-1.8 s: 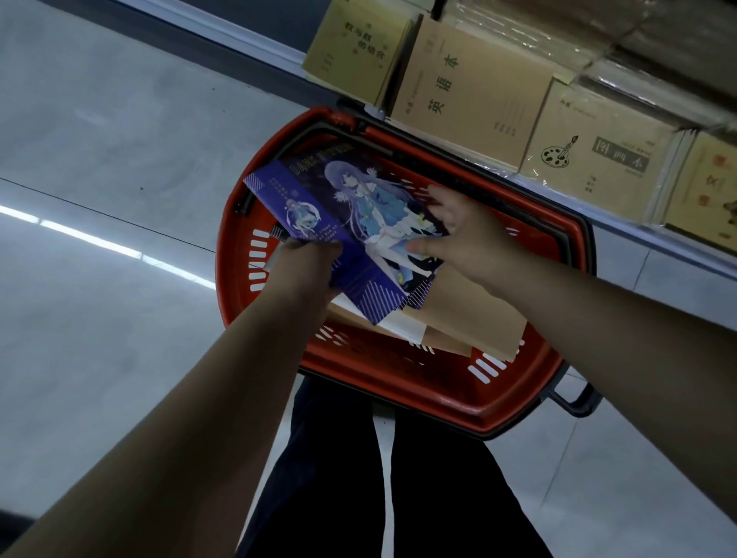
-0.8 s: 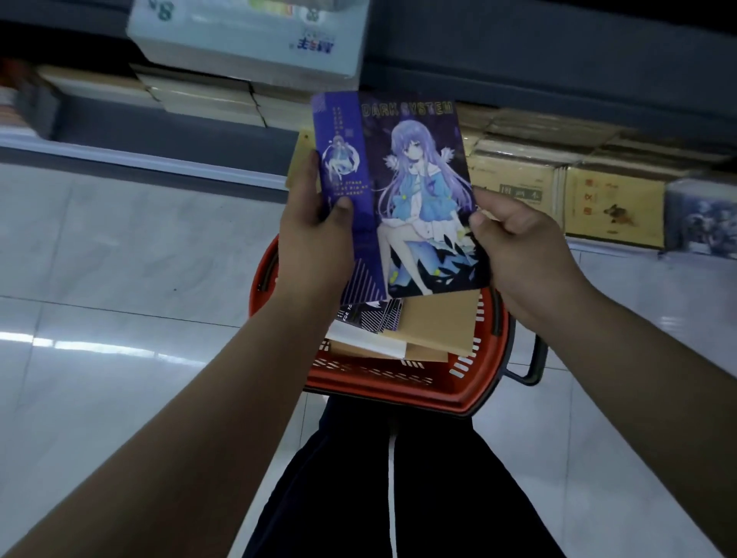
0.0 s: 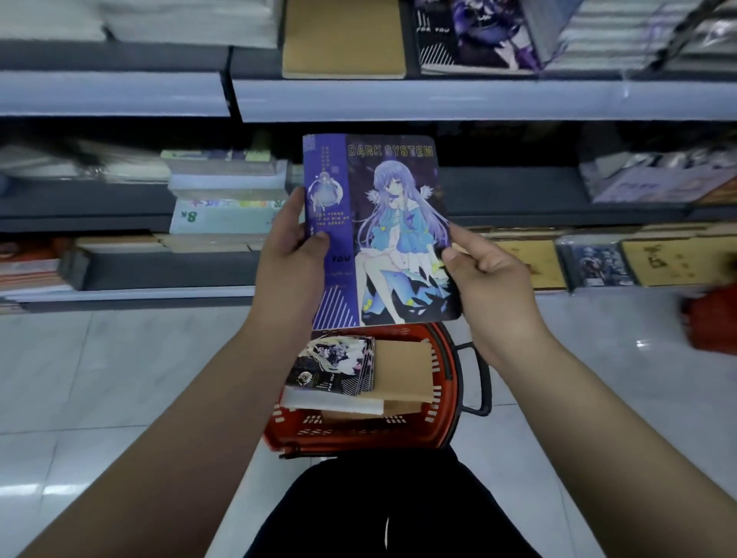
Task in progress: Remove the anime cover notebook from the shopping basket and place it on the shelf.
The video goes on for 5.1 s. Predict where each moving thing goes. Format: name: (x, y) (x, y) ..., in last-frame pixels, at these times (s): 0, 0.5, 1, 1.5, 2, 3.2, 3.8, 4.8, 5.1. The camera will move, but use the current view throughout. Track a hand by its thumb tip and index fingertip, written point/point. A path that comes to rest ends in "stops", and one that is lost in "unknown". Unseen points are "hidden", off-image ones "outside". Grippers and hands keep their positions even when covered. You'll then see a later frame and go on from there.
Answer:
blue anime notebook with lavender-haired girl: (379, 229) (414, 192) (458, 104) (476, 75) (483, 35) (477, 7) (480, 9) (481, 27) (481, 27)
left hand: (317, 237)/(301, 190) (342, 190)/(325, 127) (394, 116)/(404, 31) (433, 76)/(414, 27) (467, 116)/(460, 46) (428, 69)/(433, 44) (437, 76)/(436, 37) (390, 20)/(401, 35) (331, 52)/(364, 70)
right hand: (444, 251)/(437, 223) (504, 217)/(493, 182) (536, 176)/(542, 91) (536, 128)/(544, 86) (529, 100)/(526, 83) (522, 64)/(517, 70) (518, 70)/(513, 74) (558, 18)/(484, 51) (535, 41)/(454, 70)

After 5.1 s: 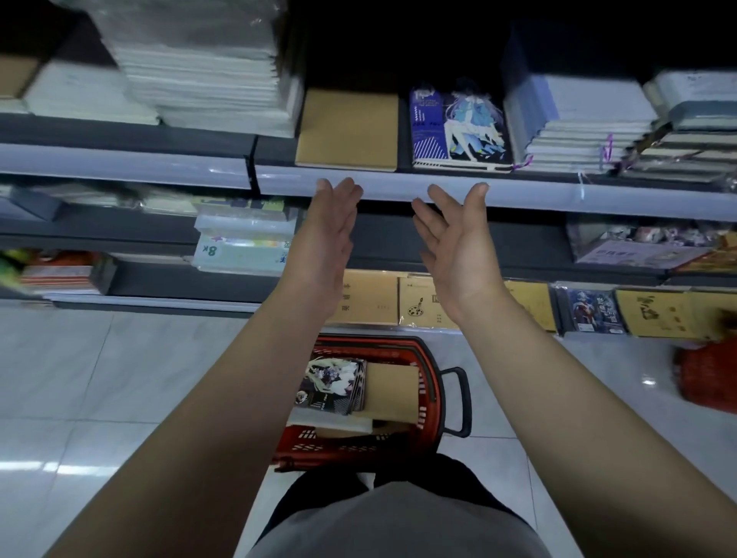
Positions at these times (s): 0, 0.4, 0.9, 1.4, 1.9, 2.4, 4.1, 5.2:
black anime notebook with blonde girl: (325, 383) (325, 383) (325, 383) (325, 383) (325, 383) (325, 383) (316, 380) (334, 319)
left hand: (325, 183)/(354, 182) (275, 247)/(308, 239) (268, 288)/(296, 282) (285, 321)/(300, 324) (296, 351)/(312, 349) (301, 364)/(318, 363) (313, 389)/(312, 383) (302, 326)/(296, 299)
right hand: (480, 186)/(426, 186) (418, 246)/(380, 237) (363, 278)/(339, 276) (346, 301)/(332, 305) (333, 329)/(327, 335) (322, 340)/(323, 352) (343, 391)/(344, 360) (374, 336)/(362, 331)

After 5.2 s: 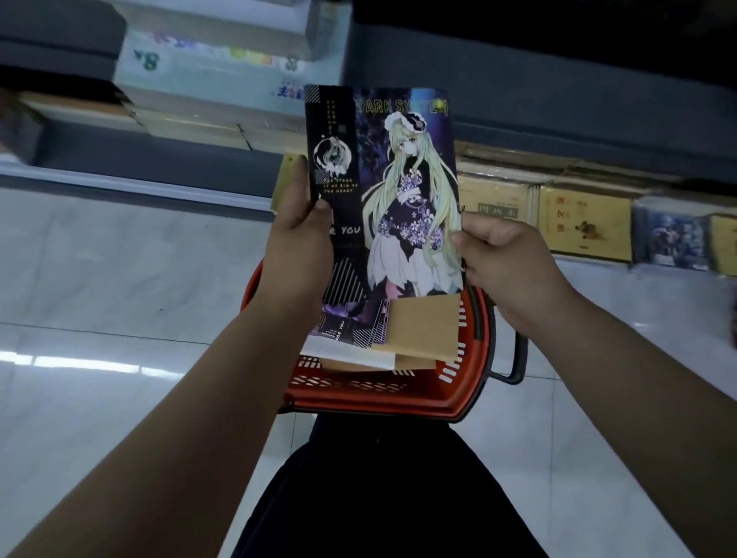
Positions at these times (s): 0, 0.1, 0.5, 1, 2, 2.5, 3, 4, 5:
black anime notebook with blonde girl: (385, 193) (391, 184) (462, 103) hidden hidden outside outside outside outside
left hand: (324, 200)/(313, 149) (324, 199)/(312, 142) (349, 140)/(351, 32) unknown
right hand: (451, 233)/(436, 221) (462, 228)/(445, 215) (535, 205)/(519, 151) outside unknown

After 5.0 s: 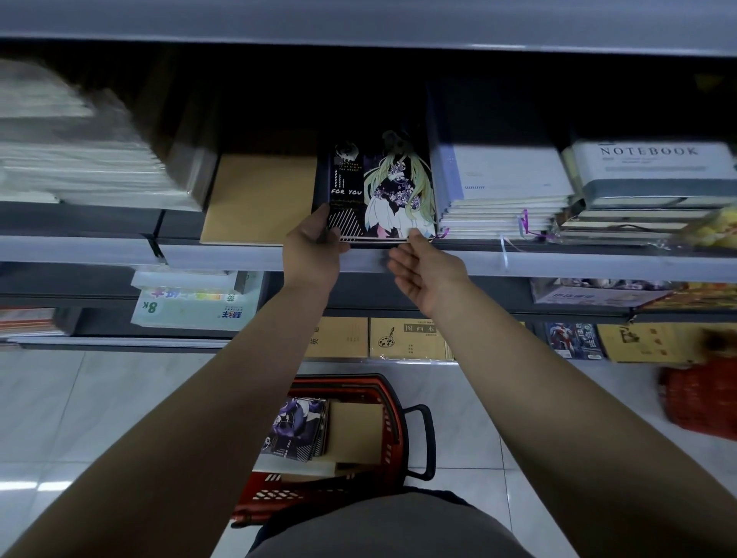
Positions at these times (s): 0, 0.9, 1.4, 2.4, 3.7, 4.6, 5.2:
dark purple anime notebook with purple-haired girl: (293, 426) (293, 426) (293, 426) (293, 426) (278, 426) (275, 433) (260, 421)
left hand: (329, 232)/(328, 205) (235, 265)/(276, 254) unknown
right hand: (405, 230)/(396, 248) (361, 243)/(318, 250) (284, 344)/(274, 329) (273, 380)/(273, 380) (289, 414)/(300, 409) (296, 434)/(301, 414) (294, 423)/(285, 414)

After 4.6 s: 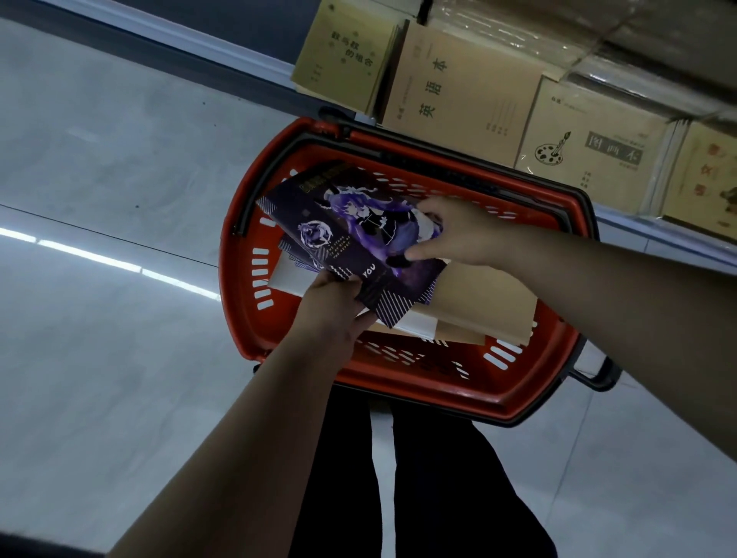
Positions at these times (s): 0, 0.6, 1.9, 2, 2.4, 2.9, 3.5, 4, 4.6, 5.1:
dark purple anime notebook with purple-haired girl: (355, 242) (357, 199) hidden hidden hidden hidden hidden hidden hidden hidden
left hand: (358, 283)/(360, 269) (313, 238)/(296, 157) unknown
right hand: (402, 255)/(408, 223) (436, 227)/(415, 201) unknown

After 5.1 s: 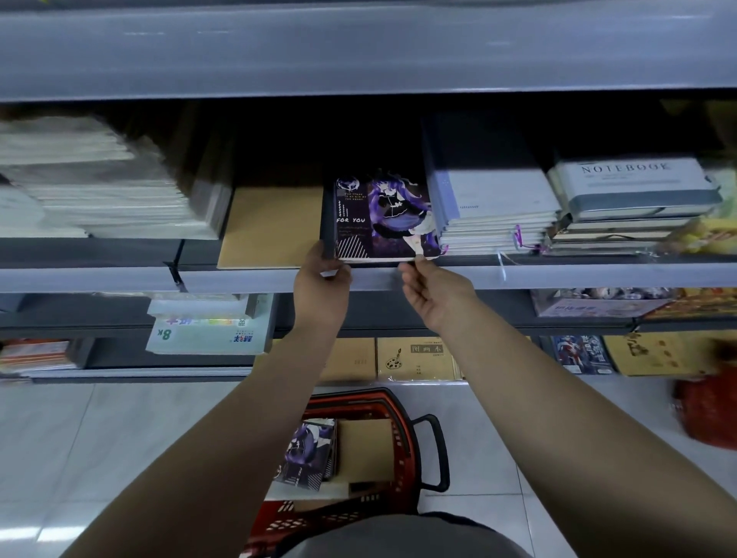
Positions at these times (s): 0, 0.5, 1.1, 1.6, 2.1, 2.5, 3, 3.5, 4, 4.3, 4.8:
left hand: (343, 267)/(341, 240) (339, 269)/(352, 263) (334, 249)/(347, 251) (268, 254)/(315, 246) (183, 335)/(245, 313) (161, 404)/(220, 374) (237, 449)/(253, 393) (241, 408)/(266, 399) (260, 430)/(283, 424) (262, 443)/(282, 439) (271, 463)/(287, 465)
right hand: (412, 257)/(406, 264) (404, 255)/(400, 259) (399, 244)/(385, 258) (399, 240)/(357, 243) (336, 313)/(303, 305) (293, 370)/(278, 359) (286, 366)/(277, 365) (294, 380)/(291, 385) (299, 396)/(298, 403) (297, 409)/(303, 417) (303, 458)/(309, 426)

